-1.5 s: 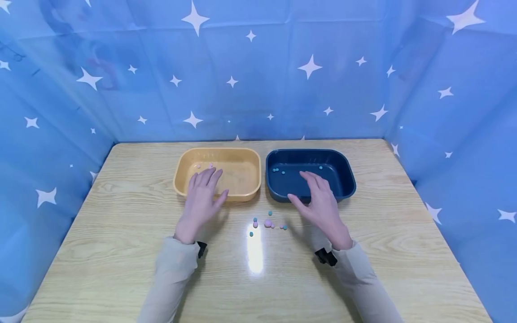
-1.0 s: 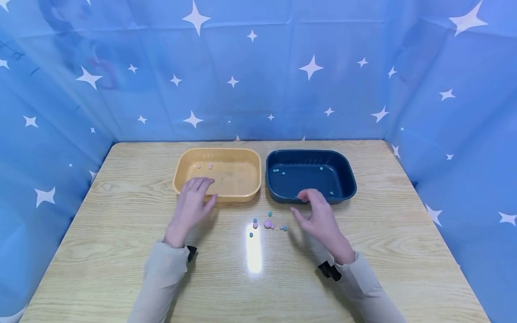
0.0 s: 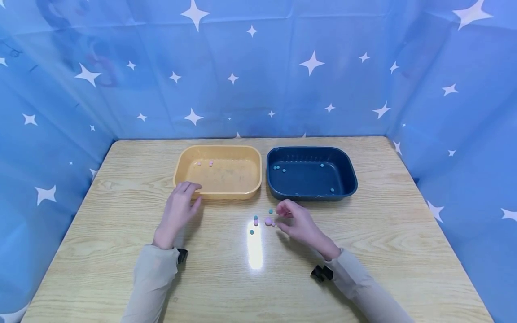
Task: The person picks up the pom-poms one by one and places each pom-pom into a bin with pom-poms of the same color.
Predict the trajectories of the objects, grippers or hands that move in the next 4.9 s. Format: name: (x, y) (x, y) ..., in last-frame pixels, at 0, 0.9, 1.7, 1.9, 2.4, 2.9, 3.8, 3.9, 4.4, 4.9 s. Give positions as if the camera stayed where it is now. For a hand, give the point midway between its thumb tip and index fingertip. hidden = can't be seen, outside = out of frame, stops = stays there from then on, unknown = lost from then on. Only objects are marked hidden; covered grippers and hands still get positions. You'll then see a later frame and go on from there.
small pink pom-pom: hidden hidden (282, 225) (281, 223) (277, 216) (272, 208) (259, 189) (257, 187) (248, 180) (239, 174)
right hand: (284, 220) (283, 222) (285, 220) (284, 220) (282, 213) (277, 204) (264, 187) (263, 186) (254, 178) (245, 172)

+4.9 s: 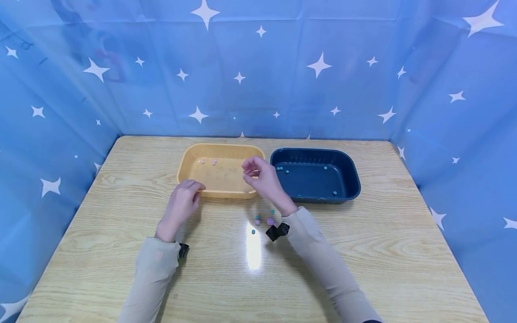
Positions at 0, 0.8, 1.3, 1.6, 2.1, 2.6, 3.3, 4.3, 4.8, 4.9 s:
small pink pom-pom: (243, 173) (229, 163) (224, 155) (223, 150) hidden hidden (205, 161) stops
right hand: (250, 172) (235, 161) (231, 152) (229, 148) (228, 145) (230, 148) (234, 151) (240, 161) (246, 166) (248, 168)

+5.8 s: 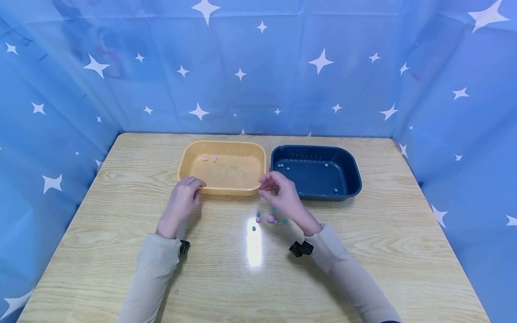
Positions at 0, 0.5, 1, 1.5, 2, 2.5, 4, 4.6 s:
large pink pom-pom: (271, 219) (271, 219) (271, 219) (271, 219) (271, 219) (270, 218) (271, 199) (272, 200)
right hand: (266, 187) (274, 202) (275, 212) (274, 215) (274, 216) (272, 216) (275, 198) (276, 199)

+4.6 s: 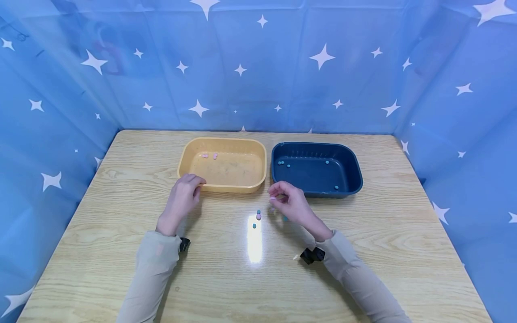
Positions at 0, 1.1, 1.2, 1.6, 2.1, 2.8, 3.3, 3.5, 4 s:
large pink pom-pom: (272, 198) (258, 179) (258, 178) (253, 172) (247, 166) (236, 158) (230, 154) (229, 153) (227, 152)
right hand: (277, 196) (263, 178) (262, 176) (257, 171) (251, 165) (240, 155) (235, 151) stops

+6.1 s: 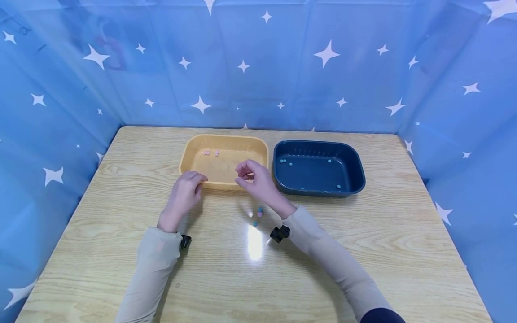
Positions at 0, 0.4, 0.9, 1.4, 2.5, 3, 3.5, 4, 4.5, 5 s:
small pink pom-pom: hidden hidden hidden hidden hidden hidden (273, 213) (271, 206) (267, 198) (261, 185)
right hand: (243, 175) (253, 185) (265, 192) (274, 201) (278, 210) (278, 212) (278, 212) (276, 205) (271, 197) (266, 184)

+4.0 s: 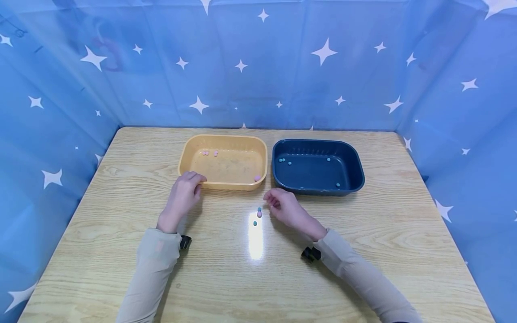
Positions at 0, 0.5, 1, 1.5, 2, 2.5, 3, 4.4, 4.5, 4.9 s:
small pink pom-pom: (271, 205) (266, 198) (260, 184) (253, 174) (251, 170) (245, 160) (241, 155) (236, 145) (236, 145) (232, 180)
right hand: (275, 205) (270, 196) (265, 184) (258, 173) (256, 167) (251, 157) (247, 152) (242, 143) (242, 143) (246, 147)

